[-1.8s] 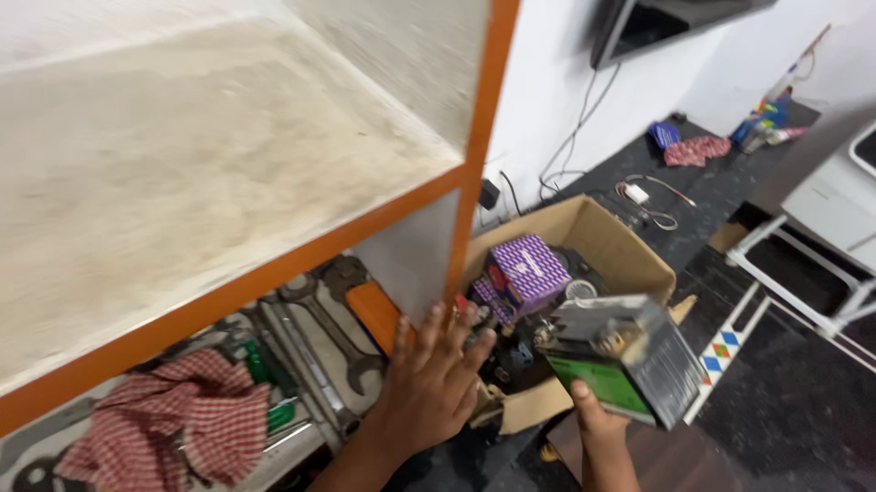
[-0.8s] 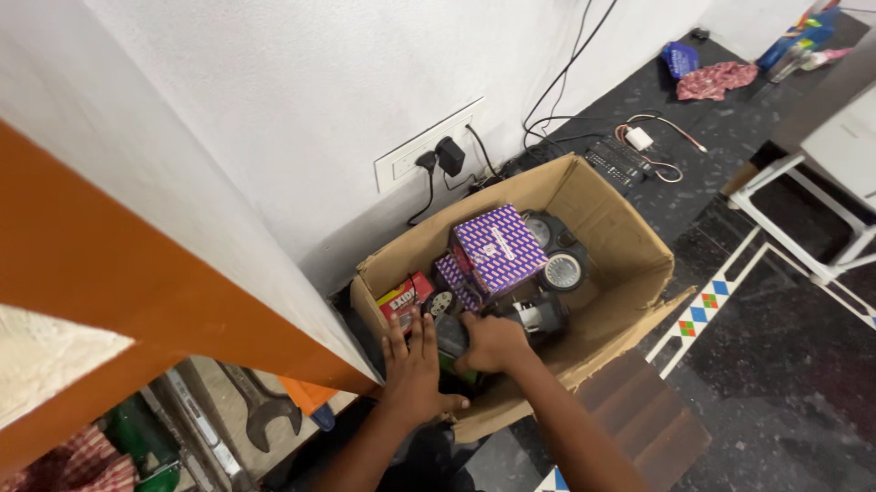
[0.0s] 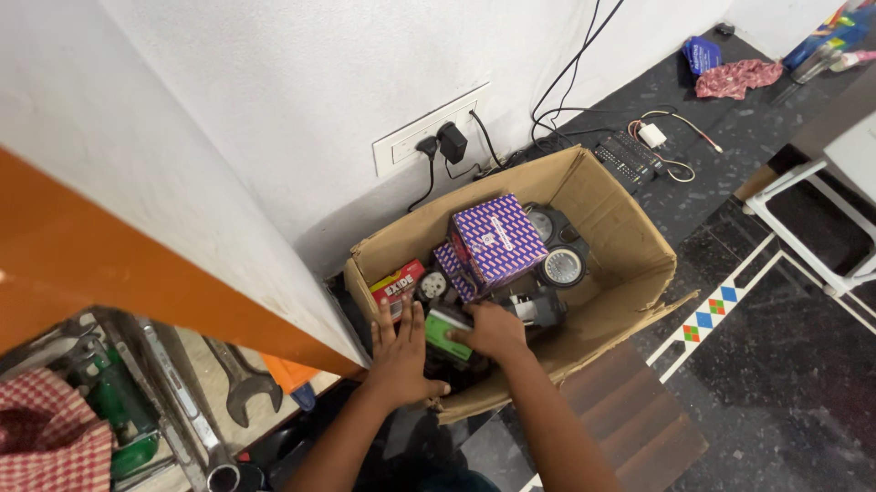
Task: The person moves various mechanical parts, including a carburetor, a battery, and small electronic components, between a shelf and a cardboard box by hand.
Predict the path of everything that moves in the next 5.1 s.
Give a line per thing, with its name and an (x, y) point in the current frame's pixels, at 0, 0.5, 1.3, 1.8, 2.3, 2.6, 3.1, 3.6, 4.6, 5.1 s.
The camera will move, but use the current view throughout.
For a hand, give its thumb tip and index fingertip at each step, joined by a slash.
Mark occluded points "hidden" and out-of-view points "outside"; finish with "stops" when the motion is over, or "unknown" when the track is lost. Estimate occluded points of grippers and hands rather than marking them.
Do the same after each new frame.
left hand: (446, 392)/(413, 302) (459, 365)/(419, 301) unknown
right hand: (449, 337)/(466, 307) (468, 310)/(469, 294) outside unknown

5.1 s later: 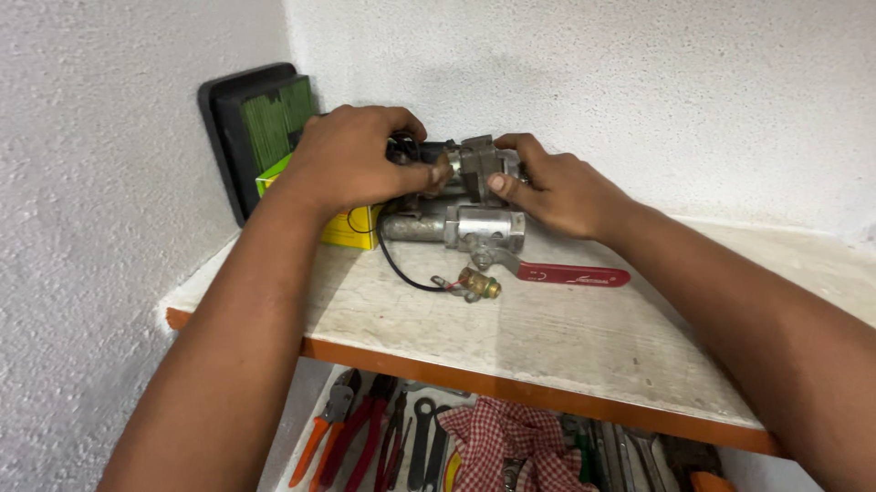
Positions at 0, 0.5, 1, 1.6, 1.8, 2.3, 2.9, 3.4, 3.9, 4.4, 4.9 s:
left hand: (439, 185)/(414, 137) (422, 203)/(420, 146) (419, 203)/(420, 148) (413, 205)/(414, 151) (421, 205)/(419, 147) (420, 211)/(415, 147) (415, 207)/(414, 148) (412, 205)/(410, 145) (443, 217)/(420, 142) (450, 199)/(432, 130) (429, 202)/(438, 154)
right hand: (493, 179)/(506, 152) (486, 183)/(499, 160) (481, 184)/(499, 163) (460, 216)/(483, 181) (457, 246)/(459, 205) (477, 281)/(439, 201) (479, 285)/(437, 200) (488, 289)/(437, 208) (517, 295)/(494, 191) (527, 295)/(495, 201) (544, 282)/(521, 206)

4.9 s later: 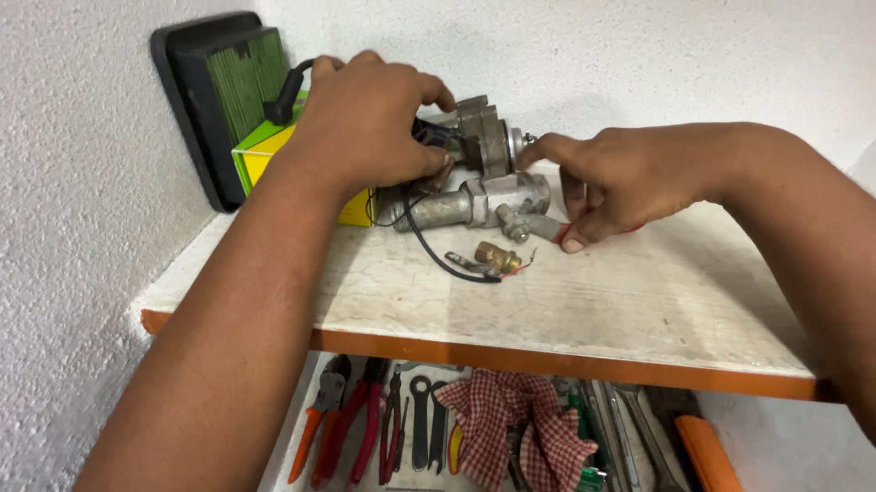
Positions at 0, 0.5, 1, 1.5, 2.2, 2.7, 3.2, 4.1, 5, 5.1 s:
steel ball valve with red handle: (504, 205) (498, 207) (489, 198) (500, 197) (581, 166) outside outside outside outside outside
left hand: (438, 168)/(445, 113) (463, 160)/(462, 101) (442, 179)/(466, 112) (434, 174)/(472, 113) (489, 142)/(503, 66) (529, 145)/(537, 72) (799, 303)/outside outside stops
right hand: (569, 249)/(534, 169) (578, 240)/(581, 226) (580, 196)/(582, 191) (543, 186)/(588, 178) (633, 154)/(663, 132) outside outside outside outside outside

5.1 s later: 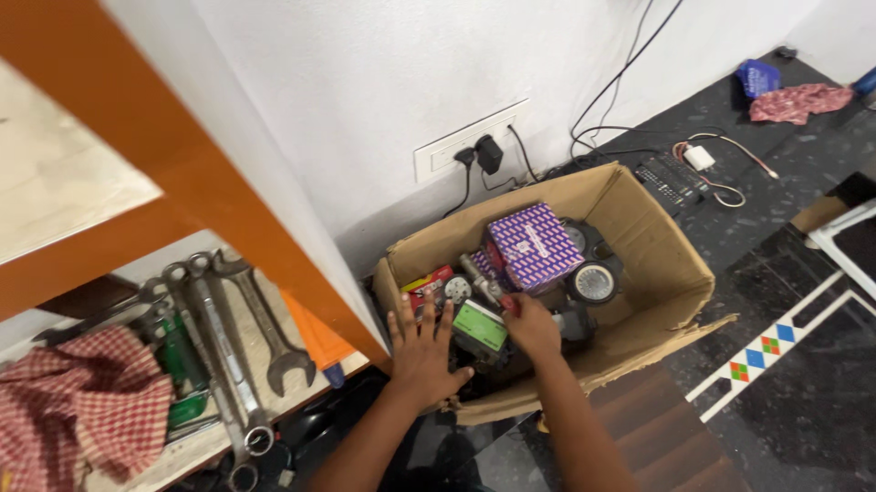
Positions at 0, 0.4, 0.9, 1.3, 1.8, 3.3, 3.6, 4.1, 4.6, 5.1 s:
steel ball valve with red handle: (491, 290) (483, 298) (420, 374) (420, 374) hidden hidden hidden hidden hidden hidden
left hand: (471, 372)/(446, 300) (469, 378)/(449, 303) (472, 411)/(466, 321) outside/(310, 418) unknown
right hand: (506, 312)/(510, 299) (514, 310)/(519, 287) (486, 330)/(487, 318) (376, 354)/(357, 346) unknown

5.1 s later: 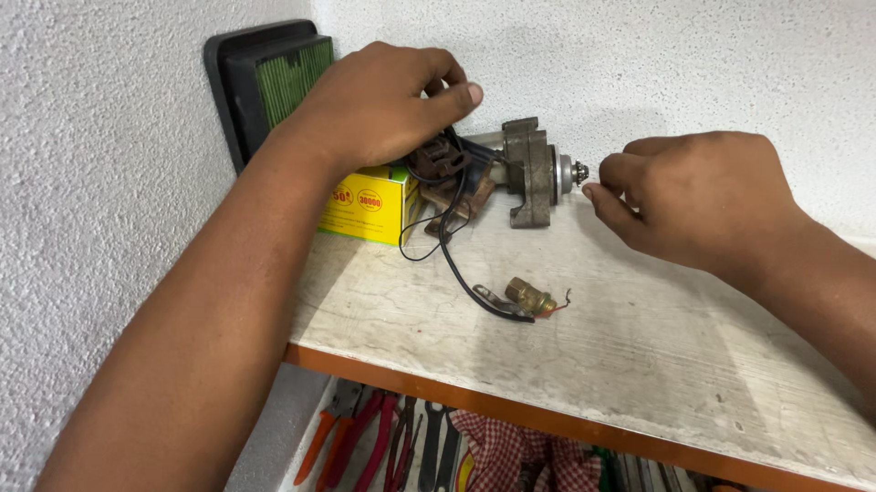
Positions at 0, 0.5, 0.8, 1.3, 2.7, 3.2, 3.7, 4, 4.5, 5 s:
round black ribbed horn with wire: (423, 153) (426, 154) (426, 157) (426, 142) hidden (529, 119) (551, 149) (579, 161) (584, 173) (583, 154)
left hand: (468, 100)/(451, 86) (460, 145)/(446, 38) (452, 143)/(440, 33) (460, 196)/(445, 25) unknown
right hand: (597, 188)/(635, 198) (595, 189)/(640, 204) (597, 193)/(641, 205) (596, 192)/(643, 205) (562, 204)/(558, 181) (532, 232)/(505, 202) (627, 124)/(606, 154) (621, 125)/(590, 157) (636, 125)/(593, 133) (577, 178)/(586, 104)

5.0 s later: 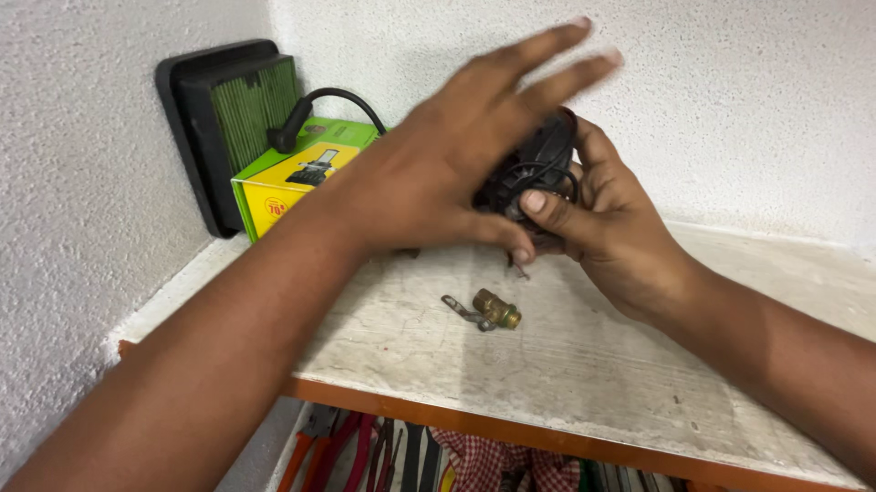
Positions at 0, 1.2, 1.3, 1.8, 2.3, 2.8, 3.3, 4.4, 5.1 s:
round black ribbed horn with wire: (531, 171) (517, 165) (517, 166) (520, 169) (523, 171) (527, 173) (645, 200) outside outside
left hand: (529, 262)/(606, 59) (492, 176)/(512, 102) (491, 179)/(514, 104) (490, 180)/(515, 107) (495, 179)/(513, 109) (498, 187)/(521, 112) (538, 171)/(551, 35) outside outside
right hand: (527, 194)/(535, 123) (520, 228)/(537, 112) (519, 227)/(535, 116) (522, 220)/(536, 118) (525, 219)/(537, 119) (524, 235)/(540, 122) (639, 267)/(665, 137) outside outside

